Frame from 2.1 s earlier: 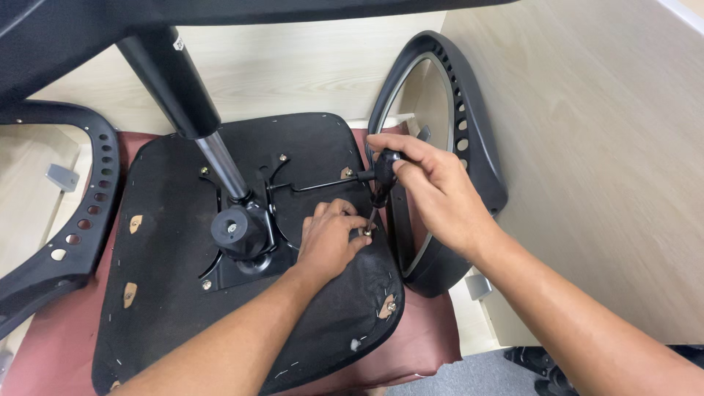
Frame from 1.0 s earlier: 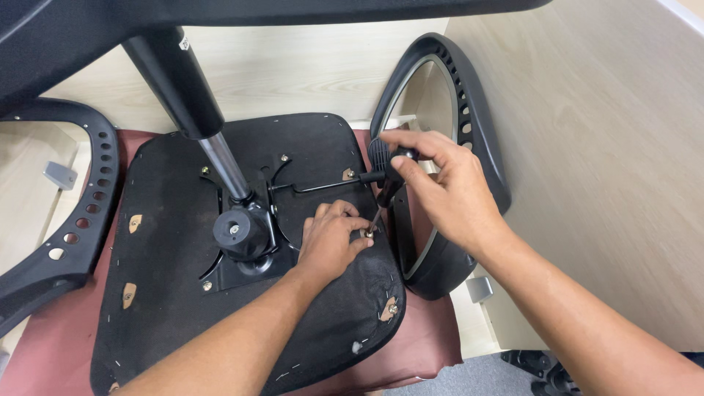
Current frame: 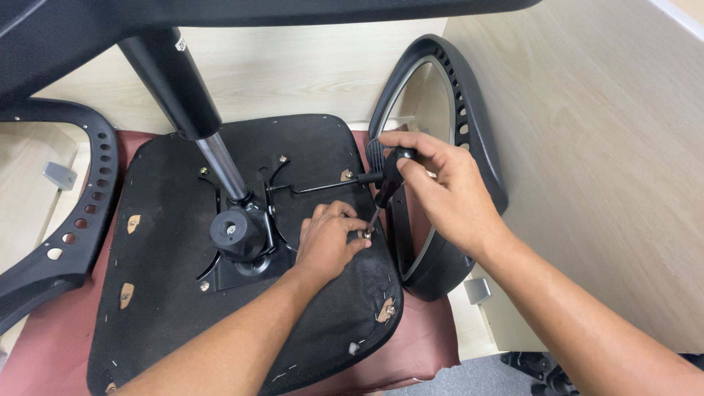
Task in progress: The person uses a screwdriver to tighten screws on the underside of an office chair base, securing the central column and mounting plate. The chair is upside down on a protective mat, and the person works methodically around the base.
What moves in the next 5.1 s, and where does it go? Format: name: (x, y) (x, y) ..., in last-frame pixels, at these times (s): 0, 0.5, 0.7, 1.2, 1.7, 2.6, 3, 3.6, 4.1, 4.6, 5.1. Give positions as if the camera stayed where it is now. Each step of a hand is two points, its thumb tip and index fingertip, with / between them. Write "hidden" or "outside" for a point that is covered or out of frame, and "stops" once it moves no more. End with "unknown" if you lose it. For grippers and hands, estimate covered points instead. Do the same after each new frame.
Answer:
black-handled screwdriver: (387, 189) (391, 191) (392, 190) (390, 190) (394, 192) (397, 191) (395, 195) (393, 193) (407, 167) (374, 198) (332, 210)
small metal screw: (366, 234) (368, 234) (367, 234) (369, 235) (369, 234) (370, 234) (370, 235) (369, 233) (354, 208) (326, 199) (278, 196)
left hand: (368, 244)/(369, 229) (369, 245)/(370, 231) (369, 245)/(370, 229) (370, 245)/(371, 229) (370, 245)/(371, 229) (371, 242)/(371, 230) (370, 242)/(371, 230) (372, 241)/(368, 232) (360, 214)/(356, 206) (331, 198)/(337, 184) (286, 203)/(282, 181)
right hand: (401, 166)/(383, 145) (393, 171)/(383, 153) (397, 165)/(379, 148) (400, 169)/(386, 141) (393, 175)/(388, 149) (403, 177)/(390, 146) (398, 185)/(392, 144) (398, 176)/(386, 141) (435, 147)/(435, 123) (403, 199)/(412, 195) (333, 247)/(340, 246)

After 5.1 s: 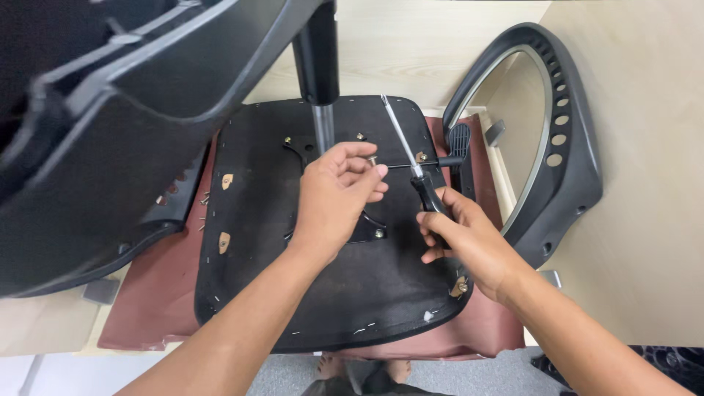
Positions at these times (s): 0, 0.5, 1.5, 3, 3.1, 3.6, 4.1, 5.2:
black-handled screwdriver: (420, 181) (380, 189) (374, 196) (517, 193) (519, 202) (523, 234) (520, 239) (516, 259)
small metal screw: (373, 162) (211, 203) hidden hidden hidden hidden hidden hidden
left hand: (382, 168)/(376, 148) (216, 208)/(213, 202) (197, 227)/(194, 219) (439, 252)/(442, 228) (446, 275)/(449, 247) (462, 294)/(461, 283) (463, 296)/(462, 287) (463, 294)/(455, 280)
right hand: (418, 216)/(423, 217) (377, 219)/(385, 221) (367, 222)/(375, 222) (530, 187)/(561, 124) (529, 200)/(555, 139) (527, 232)/(540, 179) (526, 240)/(531, 189) (519, 263)/(521, 215)

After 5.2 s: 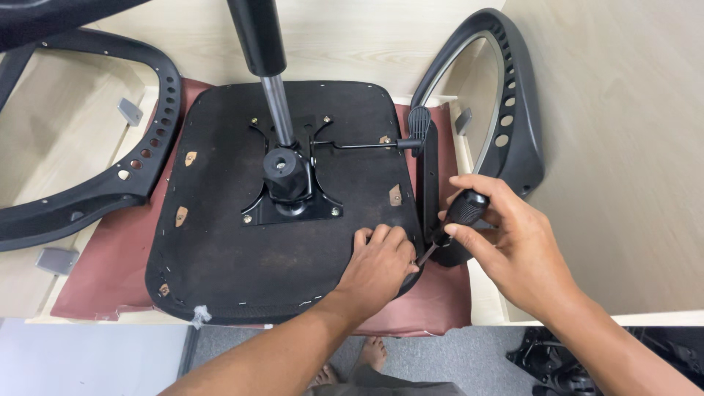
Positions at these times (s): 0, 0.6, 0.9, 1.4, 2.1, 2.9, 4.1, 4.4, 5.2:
black-handled screwdriver: (449, 225) (444, 232) (448, 234) (450, 233) (450, 230) (442, 235) (433, 231) stops
right hand: (452, 230)/(453, 185) (444, 231)/(453, 184) (450, 233)/(461, 184) (450, 230)/(462, 180) (456, 221)/(462, 188) (445, 228)/(441, 195) (443, 219)/(433, 184) (449, 213)/(442, 184) (447, 219)/(446, 186)

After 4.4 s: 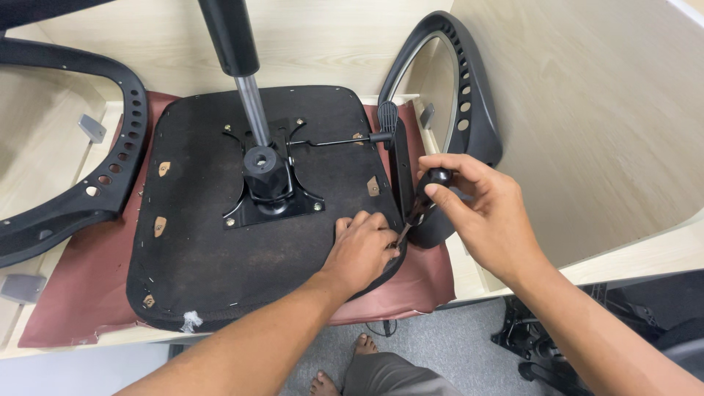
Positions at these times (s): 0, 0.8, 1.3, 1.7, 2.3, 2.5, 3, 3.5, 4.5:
right hand: (429, 191)/(421, 166) (428, 197)/(424, 167) (433, 193)/(432, 162) (421, 196)/(418, 161) (431, 194)/(429, 160) (428, 196)/(424, 161) (428, 199)/(422, 164) (421, 205)/(414, 161) (400, 214)/(398, 182)

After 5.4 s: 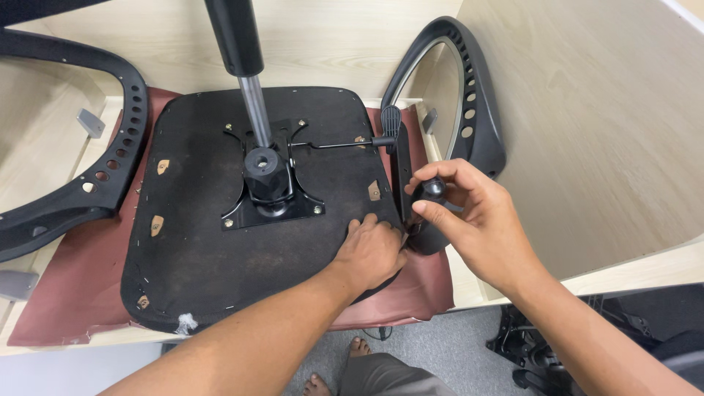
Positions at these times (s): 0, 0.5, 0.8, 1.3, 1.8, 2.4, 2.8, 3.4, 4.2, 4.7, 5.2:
right hand: (418, 208)/(416, 179) (422, 207)/(422, 176) (420, 210)/(418, 180) (427, 198)/(420, 168) (436, 197)/(430, 177) (435, 207)/(426, 183) (435, 209)/(422, 185) (431, 202)/(432, 174) (427, 207)/(420, 182) (423, 207)/(413, 180) (430, 210)/(411, 186)

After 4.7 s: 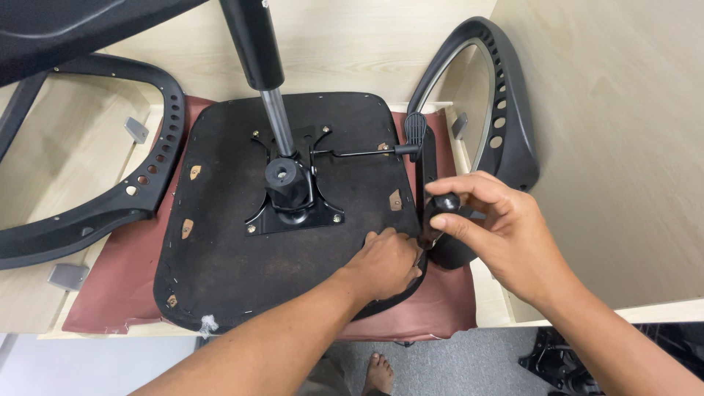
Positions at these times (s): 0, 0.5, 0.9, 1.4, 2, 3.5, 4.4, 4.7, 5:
black-handled screwdriver: (433, 224) (434, 224) (440, 221) (438, 216) (439, 217) (426, 224) (415, 227) (414, 230) (421, 223)
right hand: (437, 220)/(428, 191) (443, 225)/(423, 199) (452, 207)/(435, 182) (429, 218)/(422, 190) (435, 216)/(424, 193) (420, 225)/(404, 205) (411, 236)/(399, 216) (421, 231)/(391, 219) (419, 230)/(399, 208)

